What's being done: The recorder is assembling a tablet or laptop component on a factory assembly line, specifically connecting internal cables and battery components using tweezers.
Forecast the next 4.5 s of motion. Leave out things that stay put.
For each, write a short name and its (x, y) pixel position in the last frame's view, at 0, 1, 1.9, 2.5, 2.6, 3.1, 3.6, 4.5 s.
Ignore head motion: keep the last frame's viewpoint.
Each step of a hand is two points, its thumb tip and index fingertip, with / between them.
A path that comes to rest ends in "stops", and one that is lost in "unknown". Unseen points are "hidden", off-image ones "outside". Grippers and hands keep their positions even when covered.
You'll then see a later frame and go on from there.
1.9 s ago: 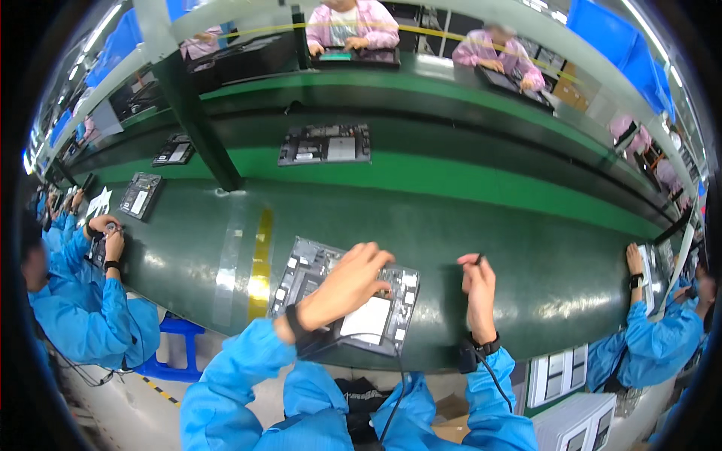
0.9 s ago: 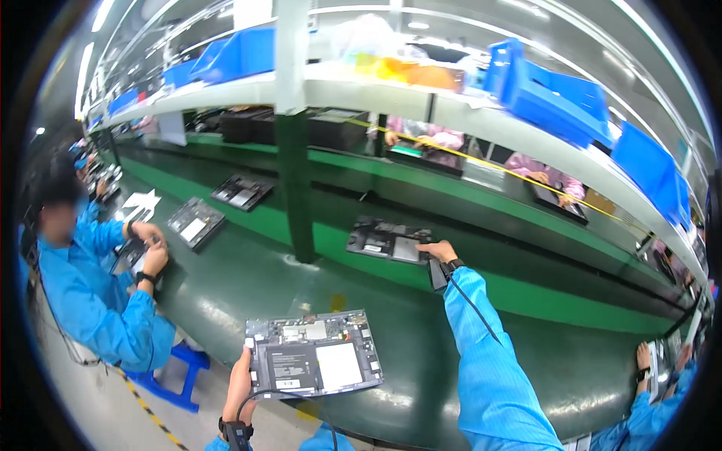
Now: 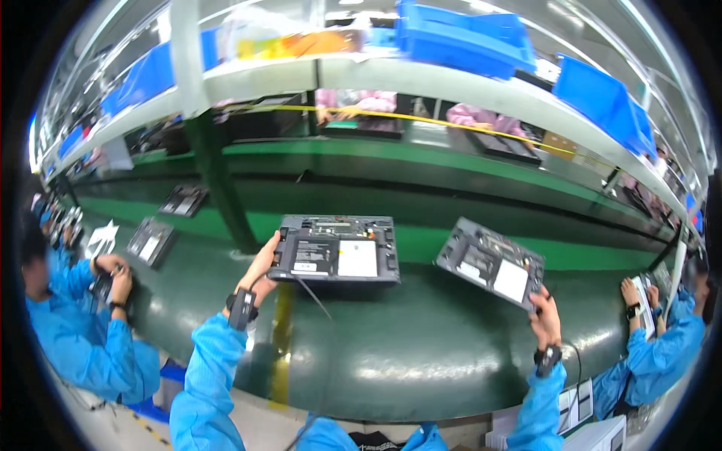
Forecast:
open tablet with exposed battery and board: (335, 248) (314, 251) (314, 251) (314, 251) (314, 251) (314, 251) (314, 251) hidden
open tablet with exposed battery and board: (492, 264) (379, 357) (372, 356) stops
black tweezers: (546, 298) (454, 365) (403, 375) (409, 376) (410, 373) (412, 369) (410, 373) (409, 374)
left hand: (276, 231)/(293, 240) (324, 395)/(311, 360) (372, 402)/(375, 379) (369, 389)/(380, 373) (369, 388)/(379, 373) (369, 384)/(379, 371) (367, 383)/(376, 372) (372, 388)/(372, 380)
right hand: (533, 296)/(533, 281) (432, 369)/(431, 361) (401, 392)/(404, 376) (394, 382)/(398, 374) (392, 381)/(398, 373) (390, 382)/(398, 370) (390, 380)/(398, 371) (404, 373)/(399, 373)

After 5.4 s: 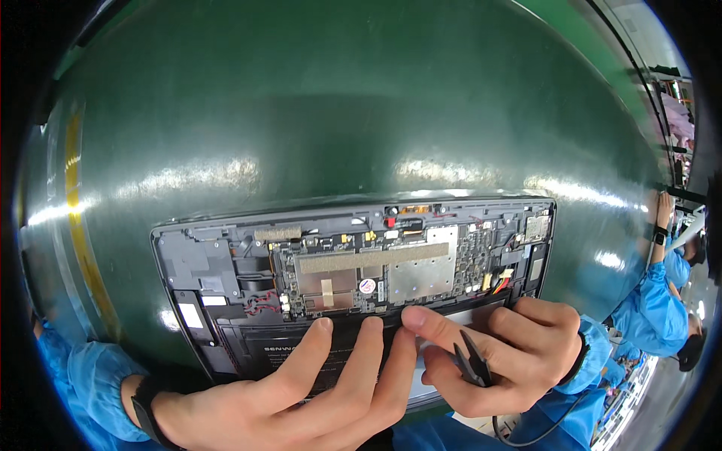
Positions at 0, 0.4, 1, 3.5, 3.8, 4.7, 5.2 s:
black tweezers: (472, 360) (477, 366) (555, 350) (490, 308) stops
right hand: (456, 336)/(448, 359) (450, 342)/(447, 361) (537, 404)/(544, 332) (497, 307)/(485, 295) (500, 302)/(485, 294) stops

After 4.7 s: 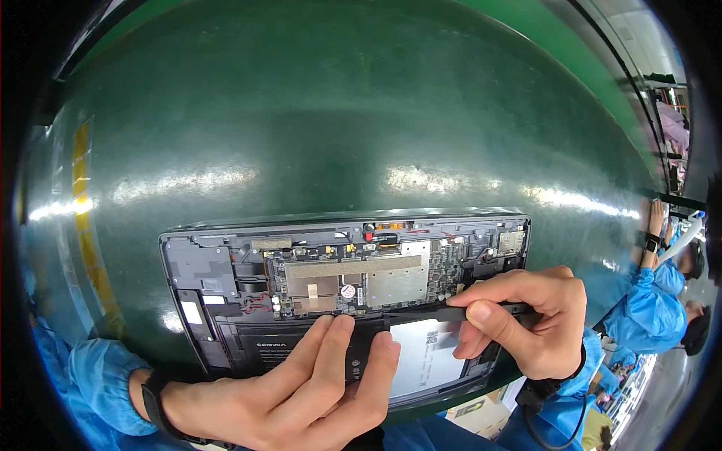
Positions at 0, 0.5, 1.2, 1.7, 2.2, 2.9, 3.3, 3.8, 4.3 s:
left hand: (356, 386)/(375, 347) (345, 382)/(365, 342) (345, 384)/(362, 346) (344, 381)/(363, 343) (347, 381)/(367, 343) (360, 386)/(362, 341) (361, 385)/(362, 337) (361, 382)/(366, 336) (363, 384)/(373, 334)

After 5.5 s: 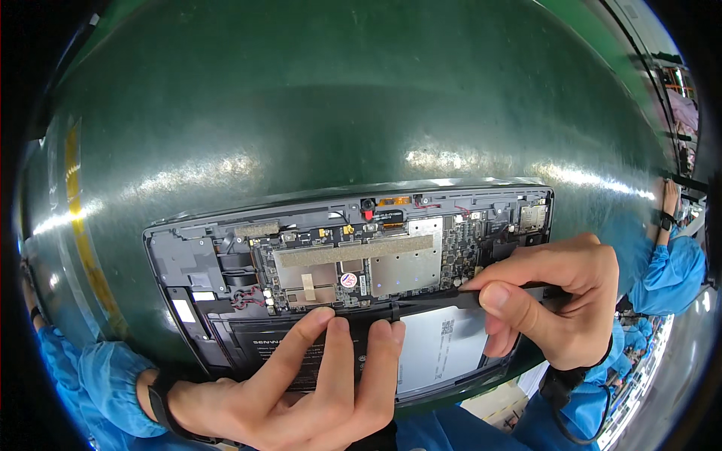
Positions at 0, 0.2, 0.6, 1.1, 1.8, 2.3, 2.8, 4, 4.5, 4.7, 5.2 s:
black tweezers: (472, 299) (475, 300) (470, 299) (460, 375) (433, 375) (427, 370) (517, 316) (474, 378) (462, 302) (453, 289) (452, 285)
left hand: (365, 369)/(384, 331) (381, 386)/(378, 330) (381, 387)/(376, 322) (385, 384)/(373, 323) (387, 386)/(367, 320) (386, 396)/(367, 317) (368, 376)/(375, 315) (374, 369)/(375, 311) (377, 374)/(383, 314) stops
right hand: (485, 283)/(475, 289) (491, 284)/(477, 290) (486, 292)/(475, 286) (447, 355)/(432, 316) (432, 374)/(423, 308) (426, 360)/(416, 296) (483, 332)/(492, 260) (457, 364)/(458, 305) (476, 311)/(475, 283) (473, 301)/(479, 272) (475, 303)/(474, 271)

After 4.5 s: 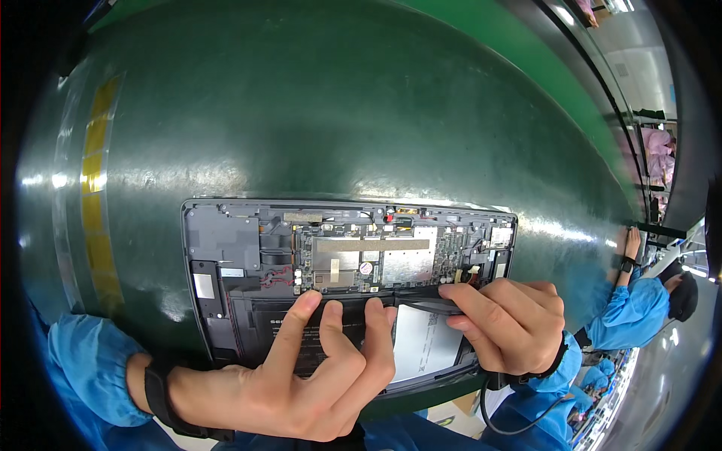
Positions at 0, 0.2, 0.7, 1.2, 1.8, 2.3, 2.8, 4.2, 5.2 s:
open tablet with exposed battery and board: (354, 291) (354, 291) (354, 291) (354, 291) (354, 291) (354, 291) (354, 291) (354, 291) (412, 283)
black tweezers: (440, 306) (433, 295) (432, 292) (561, 324) (514, 405) outside (183, 163) (290, 135) (520, 291)
small piece of yellow tape: hidden hidden hidden hidden hidden hidden hidden (179, 194) (383, 272)
left hand: (367, 366)/(377, 310) (364, 367)/(375, 311) (367, 368)/(376, 311) (342, 368)/(360, 324) unknown
right hand: (450, 315)/(452, 288) (448, 307)/(455, 280) (448, 310)/(451, 279) (528, 333)/(555, 287) (498, 416)/(511, 401) outside (174, 191)/(179, 171) (266, 147)/(270, 127) (520, 287)/(507, 274)

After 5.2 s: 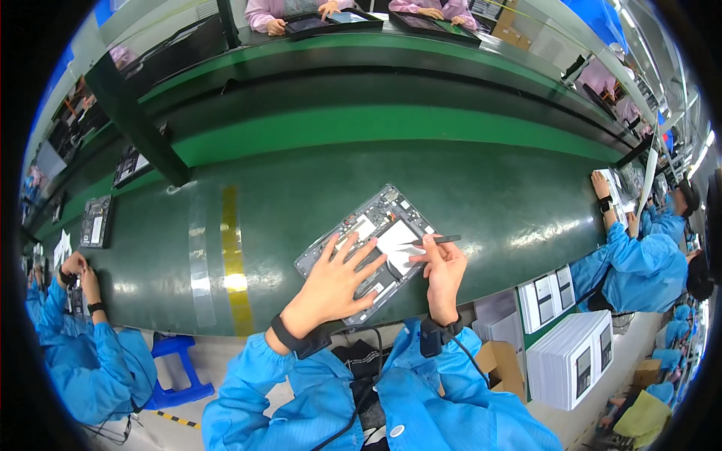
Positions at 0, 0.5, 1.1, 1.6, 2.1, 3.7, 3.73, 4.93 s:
open tablet with exposed battery and board: (368, 253) (370, 252) (369, 253) (369, 253) (369, 253) (357, 264) (362, 260) (327, 266)
black tweezers: (435, 240) (419, 246) (417, 246) (436, 237) (286, 215) (399, 176) (420, 179) (379, 214)
small piece of yellow tape: (346, 244) (382, 254) (383, 254) hidden hidden hidden hidden hidden
left hand: (372, 291)/(383, 255) (378, 299)/(387, 261) (377, 300)/(387, 260) (380, 300)/(385, 261) (252, 296)/(248, 265) (241, 287)/(221, 242) (234, 285)/(209, 240) (364, 281)/(368, 250)
right hand: (428, 235)/(424, 235) (414, 242)/(412, 240) (411, 244)/(410, 243) (433, 235)/(429, 233) (282, 219)/(281, 217) (387, 177)/(382, 178) (418, 176)/(412, 177) (376, 211)/(375, 213)

